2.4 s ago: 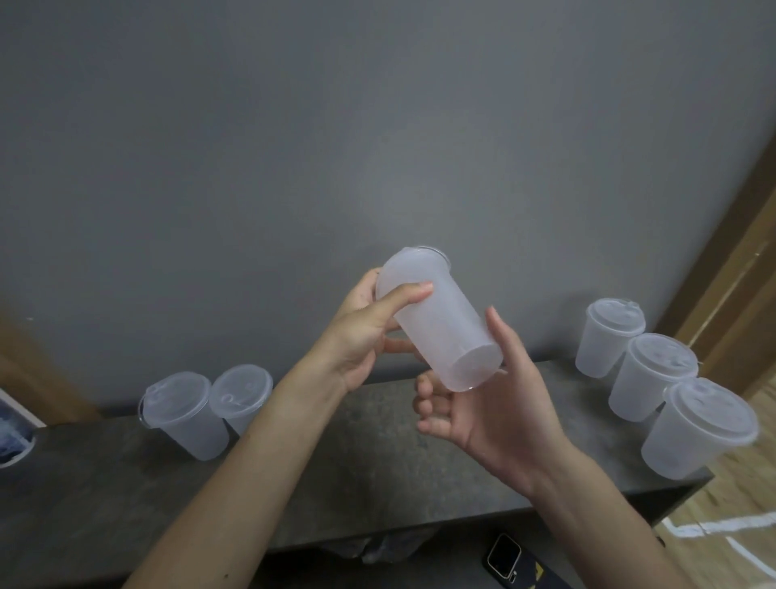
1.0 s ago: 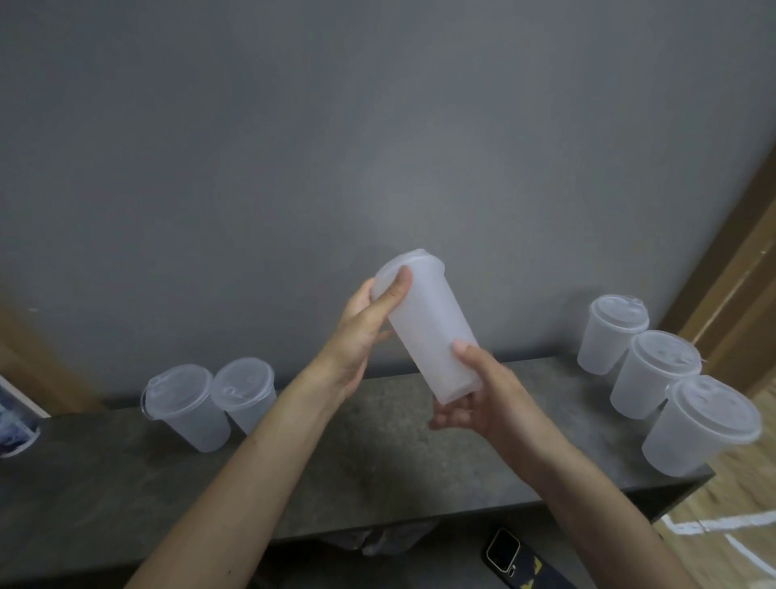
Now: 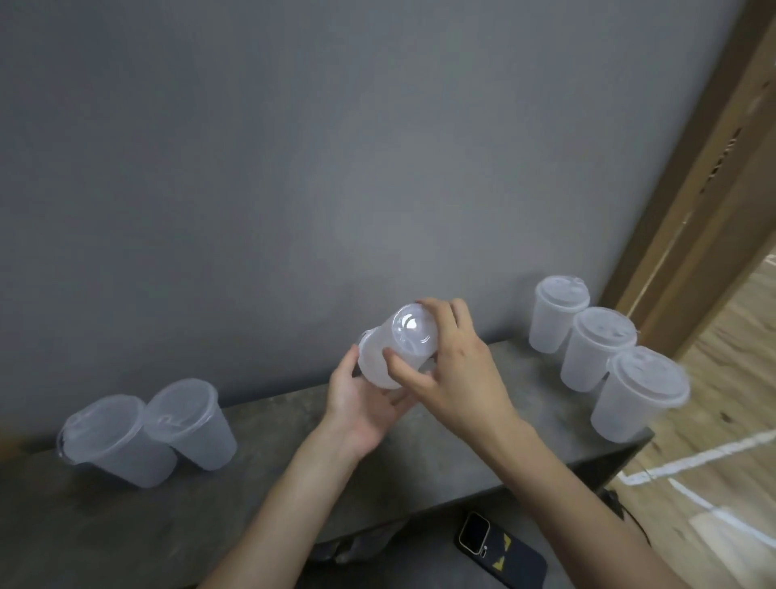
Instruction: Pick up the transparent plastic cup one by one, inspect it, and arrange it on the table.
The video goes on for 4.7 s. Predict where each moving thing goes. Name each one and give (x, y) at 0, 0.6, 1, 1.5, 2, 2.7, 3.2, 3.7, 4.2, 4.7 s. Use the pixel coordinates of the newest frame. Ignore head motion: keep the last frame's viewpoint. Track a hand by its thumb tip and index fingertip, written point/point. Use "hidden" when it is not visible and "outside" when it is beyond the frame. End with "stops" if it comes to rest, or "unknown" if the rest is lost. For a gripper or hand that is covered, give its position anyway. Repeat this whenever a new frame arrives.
translucent lidded plastic cup: (398, 346) (491, 348) (507, 323) stops
translucent lidded plastic cup: (193, 425) (193, 425) (193, 425) (193, 425) (193, 425) (193, 425) (214, 415) (328, 414) (373, 397) (391, 404)
translucent lidded plastic cup: (119, 442) (119, 442) (119, 442) (119, 442) (119, 442) (119, 442) (119, 442) (119, 442) (277, 399) (299, 401)
left hand: (367, 342)/(406, 349) (509, 384)/(484, 348) (523, 356)/(499, 326) (515, 351)/(494, 322) (509, 357)/(491, 329) (337, 435)/(321, 405) (229, 435)/(182, 388) (227, 384)/(178, 354) (294, 388)/(266, 353) (315, 396)/(297, 354)
right hand: (389, 353)/(417, 305) (479, 400)/(504, 372) (507, 388)/(523, 352) (505, 375)/(520, 345) (503, 369)/(518, 341) (359, 411)/(357, 390) (296, 450)/(291, 417) (305, 457)/(320, 398) (349, 434)/(359, 387) (371, 446)/(373, 408)

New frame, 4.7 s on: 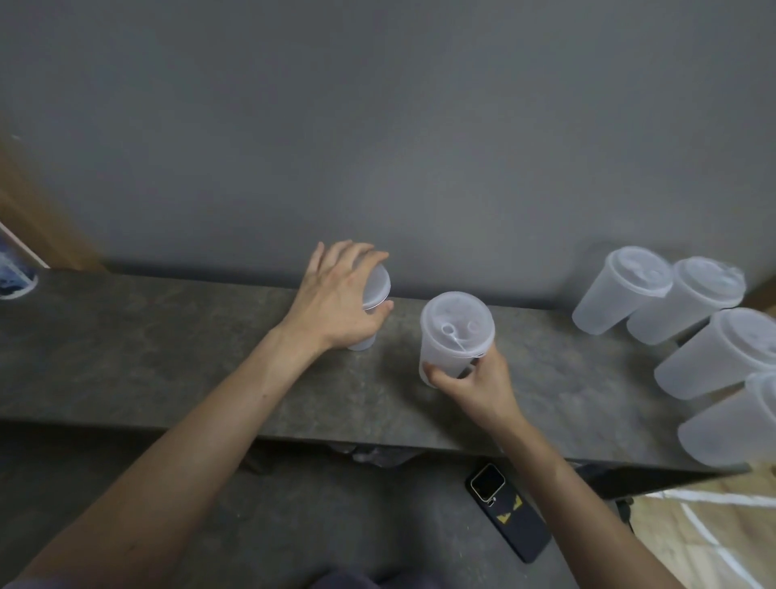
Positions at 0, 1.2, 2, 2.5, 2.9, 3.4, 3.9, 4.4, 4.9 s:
left hand: (390, 304)/(381, 253) (496, 368)/(482, 306) (457, 311)/(474, 301) (463, 295)/(483, 297) (469, 296)/(488, 302) (464, 294)/(484, 302) (461, 293)/(485, 304) (469, 298)/(486, 302) (473, 298)/(489, 312)
right hand: (430, 373)/(443, 336) (432, 381)/(454, 339) (428, 372)/(467, 328) (436, 375)/(469, 333) (435, 378)/(462, 338) (428, 378)/(468, 330) (428, 374)/(466, 330) (433, 378)/(466, 336) (433, 383)/(458, 345)

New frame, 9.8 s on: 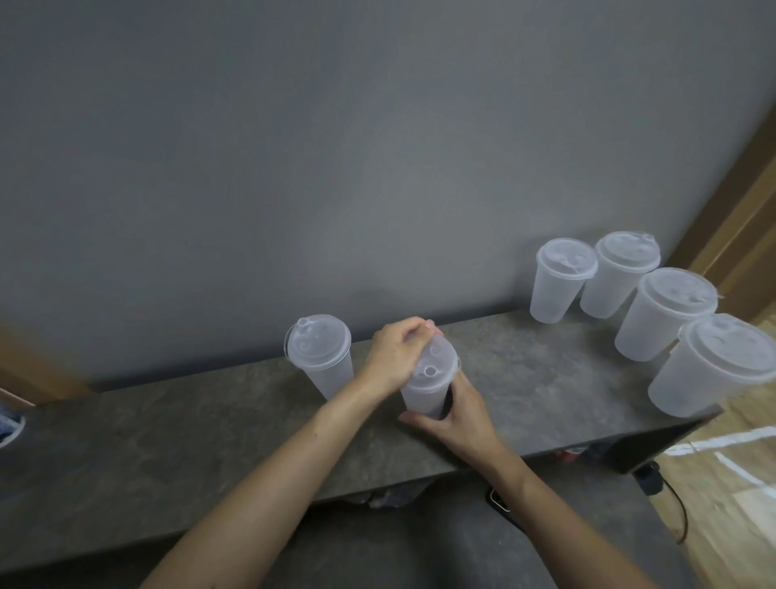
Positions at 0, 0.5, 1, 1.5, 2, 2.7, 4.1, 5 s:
translucent lidded plastic cup: (429, 376) (428, 373) (416, 298) (416, 295) (427, 290) (417, 284) (413, 284) (425, 298)
left hand: (431, 323)/(441, 341) (433, 321)/(444, 336) (427, 254)/(429, 246) (413, 233)/(409, 229) (392, 233)/(406, 220) (400, 229)/(408, 227) (388, 235)/(398, 226) (400, 245)/(407, 247)
right hand: (400, 414)/(425, 363) (407, 413)/(423, 369) (416, 338)/(392, 334) (423, 315)/(385, 330) (462, 277)/(402, 318) (450, 284)/(390, 316) (454, 294)/(389, 339) (450, 288)/(397, 330)

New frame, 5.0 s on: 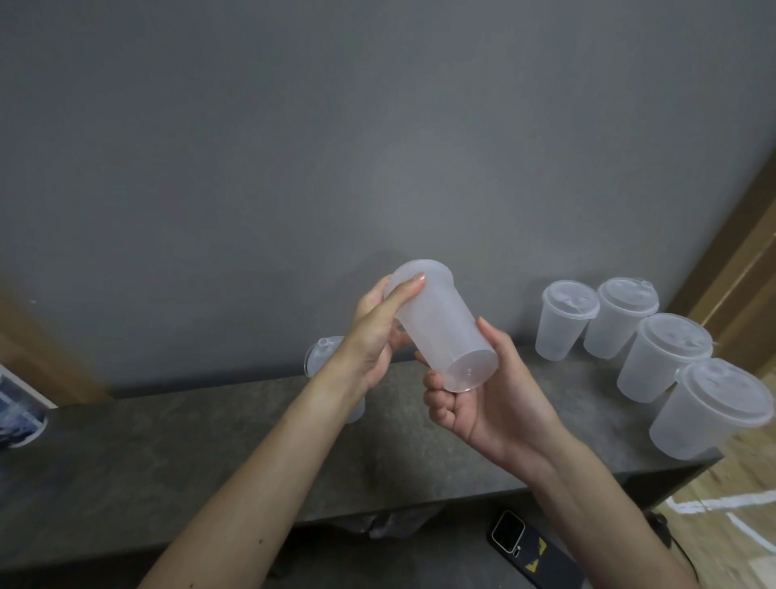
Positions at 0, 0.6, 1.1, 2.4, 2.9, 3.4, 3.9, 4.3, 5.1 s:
translucent lidded plastic cup: (441, 324) (444, 318) (433, 328) (439, 331) (470, 348) (462, 344) (534, 373) (600, 362) (600, 358)
left hand: (422, 276)/(426, 279) (416, 272)/(431, 277) (441, 286)/(421, 280) (427, 282)/(443, 314) (426, 325)/(456, 333) (408, 321)/(444, 327) (513, 338)/(506, 328) (494, 384)/(503, 382) (400, 350)/(393, 338)
right hand: (466, 316)/(416, 351) (472, 317)/(417, 339) (434, 357)/(431, 349) (461, 317)/(408, 356) (477, 305)/(503, 302) (465, 331)/(495, 313) (521, 411)/(543, 372) (567, 384)/(606, 365) (522, 427)/(553, 404)

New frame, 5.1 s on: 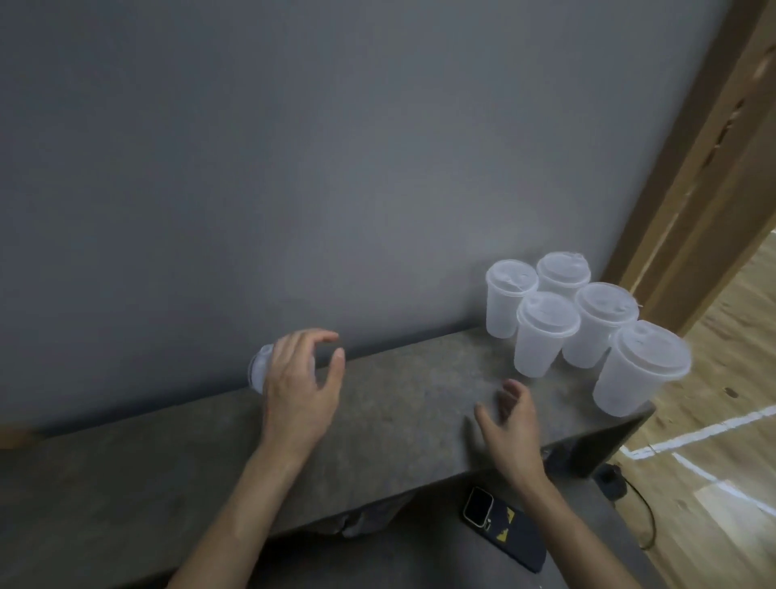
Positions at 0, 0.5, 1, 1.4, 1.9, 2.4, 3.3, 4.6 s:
translucent lidded plastic cup: (276, 379) (362, 397) (377, 396) (374, 401) (369, 410) (377, 409) (373, 407) (370, 404)
left hand: (340, 349)/(334, 338) (376, 408)/(347, 357) (380, 413)/(345, 364) (338, 383)/(341, 365) (325, 372)/(349, 362) (342, 368)/(368, 364) (337, 366)/(361, 362) (335, 365)/(358, 367)
right hand: (475, 408)/(503, 381) (337, 438)/(354, 387) (351, 445)/(359, 401) (346, 442)/(371, 391) (347, 455)/(366, 392) (346, 450)/(367, 385) (345, 447)/(365, 389) (336, 448)/(364, 388)

